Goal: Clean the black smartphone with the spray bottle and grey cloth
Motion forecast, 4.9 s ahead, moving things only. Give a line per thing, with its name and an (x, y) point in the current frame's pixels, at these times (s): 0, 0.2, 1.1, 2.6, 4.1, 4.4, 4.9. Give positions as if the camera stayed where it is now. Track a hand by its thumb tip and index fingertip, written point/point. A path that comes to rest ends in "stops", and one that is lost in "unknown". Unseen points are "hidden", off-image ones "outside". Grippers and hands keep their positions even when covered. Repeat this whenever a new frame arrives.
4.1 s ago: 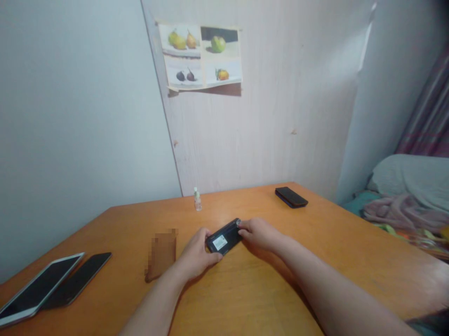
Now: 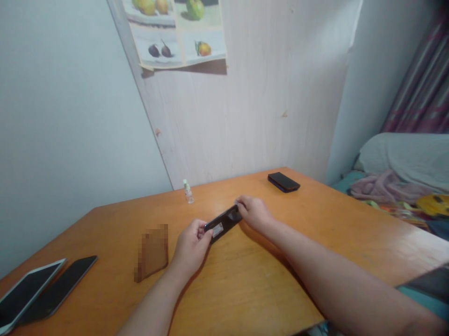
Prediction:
small grey cloth: (238, 202) (225, 212) (220, 216) (220, 218) (237, 202) (237, 202) (228, 210)
left hand: (213, 232)/(211, 231) (212, 232)/(210, 231) (214, 233)/(211, 232) (219, 234)/(215, 242) stops
right hand: (237, 207)/(233, 208) (231, 213)/(225, 213) (226, 219)/(219, 219) (223, 223)/(219, 225) (236, 204)/(233, 208) (236, 204)/(233, 208) (230, 212)/(227, 215)

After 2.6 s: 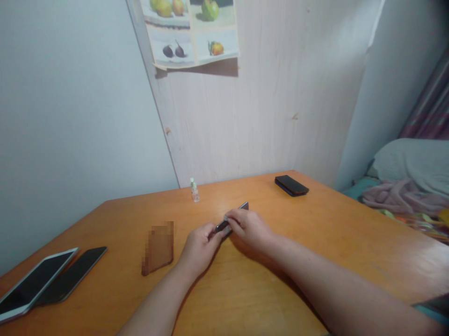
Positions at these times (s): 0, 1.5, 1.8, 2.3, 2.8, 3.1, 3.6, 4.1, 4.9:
small grey cloth: (226, 217) (243, 203) (243, 203) (234, 210) (221, 220) (246, 201) (243, 203) (234, 210) (225, 224)
right hand: (229, 223)/(224, 225) (242, 205)/(239, 208) (242, 205)/(239, 208) (235, 212)/(232, 216) (227, 220)/(223, 223) (244, 203)/(242, 208) (241, 204)/(238, 209) (235, 210)/(231, 214) (228, 229)/(225, 231)

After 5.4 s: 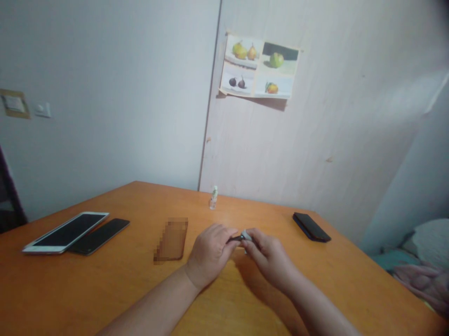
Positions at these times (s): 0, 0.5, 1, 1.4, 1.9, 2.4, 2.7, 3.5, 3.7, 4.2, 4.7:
small grey cloth: (246, 236) (256, 230) (253, 229) (254, 228) (252, 229) (247, 231) (256, 227) (255, 229) (247, 243) (247, 245) (253, 239)
right hand: (245, 243)/(243, 246) (253, 231)/(250, 235) (253, 234)/(247, 219) (256, 232)/(250, 220) (254, 230)/(251, 230) (251, 233)/(249, 238) (256, 228)/(255, 234) (255, 230)/(254, 235) (251, 235)/(248, 239) (249, 235)/(246, 238) (254, 231)/(250, 237)

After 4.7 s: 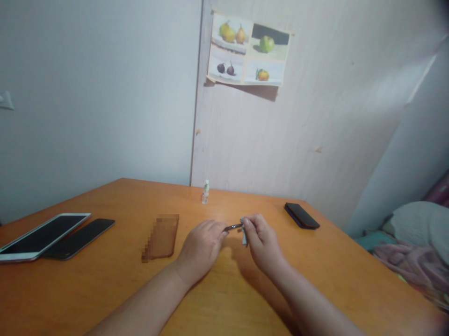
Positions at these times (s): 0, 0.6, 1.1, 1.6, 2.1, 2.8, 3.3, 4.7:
small grey cloth: (244, 231) (245, 231) (236, 239) (247, 237) (254, 230) (258, 219) (248, 225) (255, 219)
left hand: (225, 235)/(228, 235) (225, 234)/(226, 234) (226, 237)/(227, 236) (215, 228)/(211, 222) (220, 234)/(218, 236) (225, 238)/(224, 241) stops
right hand: (245, 224)/(242, 230) (246, 223)/(242, 225) (237, 238)/(233, 237) (242, 230)/(242, 234) (251, 225)/(251, 225) (256, 218)/(255, 222) (248, 223)/(244, 222) (254, 222)/(250, 218)

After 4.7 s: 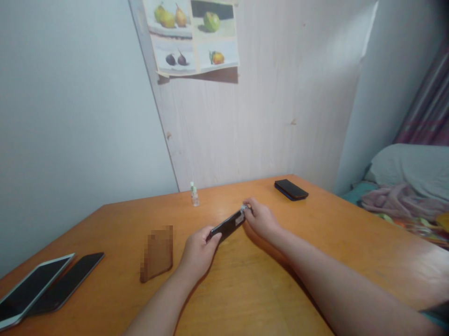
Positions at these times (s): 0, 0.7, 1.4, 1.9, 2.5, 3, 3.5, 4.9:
small grey cloth: (246, 207) (230, 223) (229, 225) (237, 218) (234, 219) (236, 218) (243, 211) (226, 229)
right hand: (245, 210)/(242, 208) (232, 220)/(230, 226) (231, 223)/(230, 229) (235, 219)/(236, 224) (232, 221)/(233, 226) (236, 219)/(237, 223) (241, 213)/(242, 216) (228, 228)/(224, 227)

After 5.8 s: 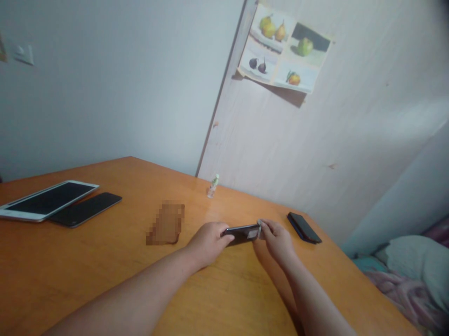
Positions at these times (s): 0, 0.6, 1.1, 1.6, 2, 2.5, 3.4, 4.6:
black smartphone with white sticker: (241, 234) (236, 235) (234, 234) (233, 239) (233, 239) (234, 243) (233, 245) (230, 245)
small grey cloth: (260, 227) (253, 227) (251, 232) (249, 235) (248, 234) (247, 234) hidden hidden
left hand: (232, 238)/(227, 244) (228, 236)/(228, 235) (235, 253)/(228, 229) (233, 264)/(227, 238) (232, 260)/(228, 239) (226, 259)/(225, 246) (226, 261)/(225, 239) (226, 262)/(225, 223)
right hand: (261, 224)/(257, 224) (255, 226)/(253, 229) (251, 230)/(249, 232) (250, 231)/(247, 233) (249, 231)/(246, 233) (251, 230)/(252, 232) (241, 241)/(237, 236) (231, 247)/(227, 235)

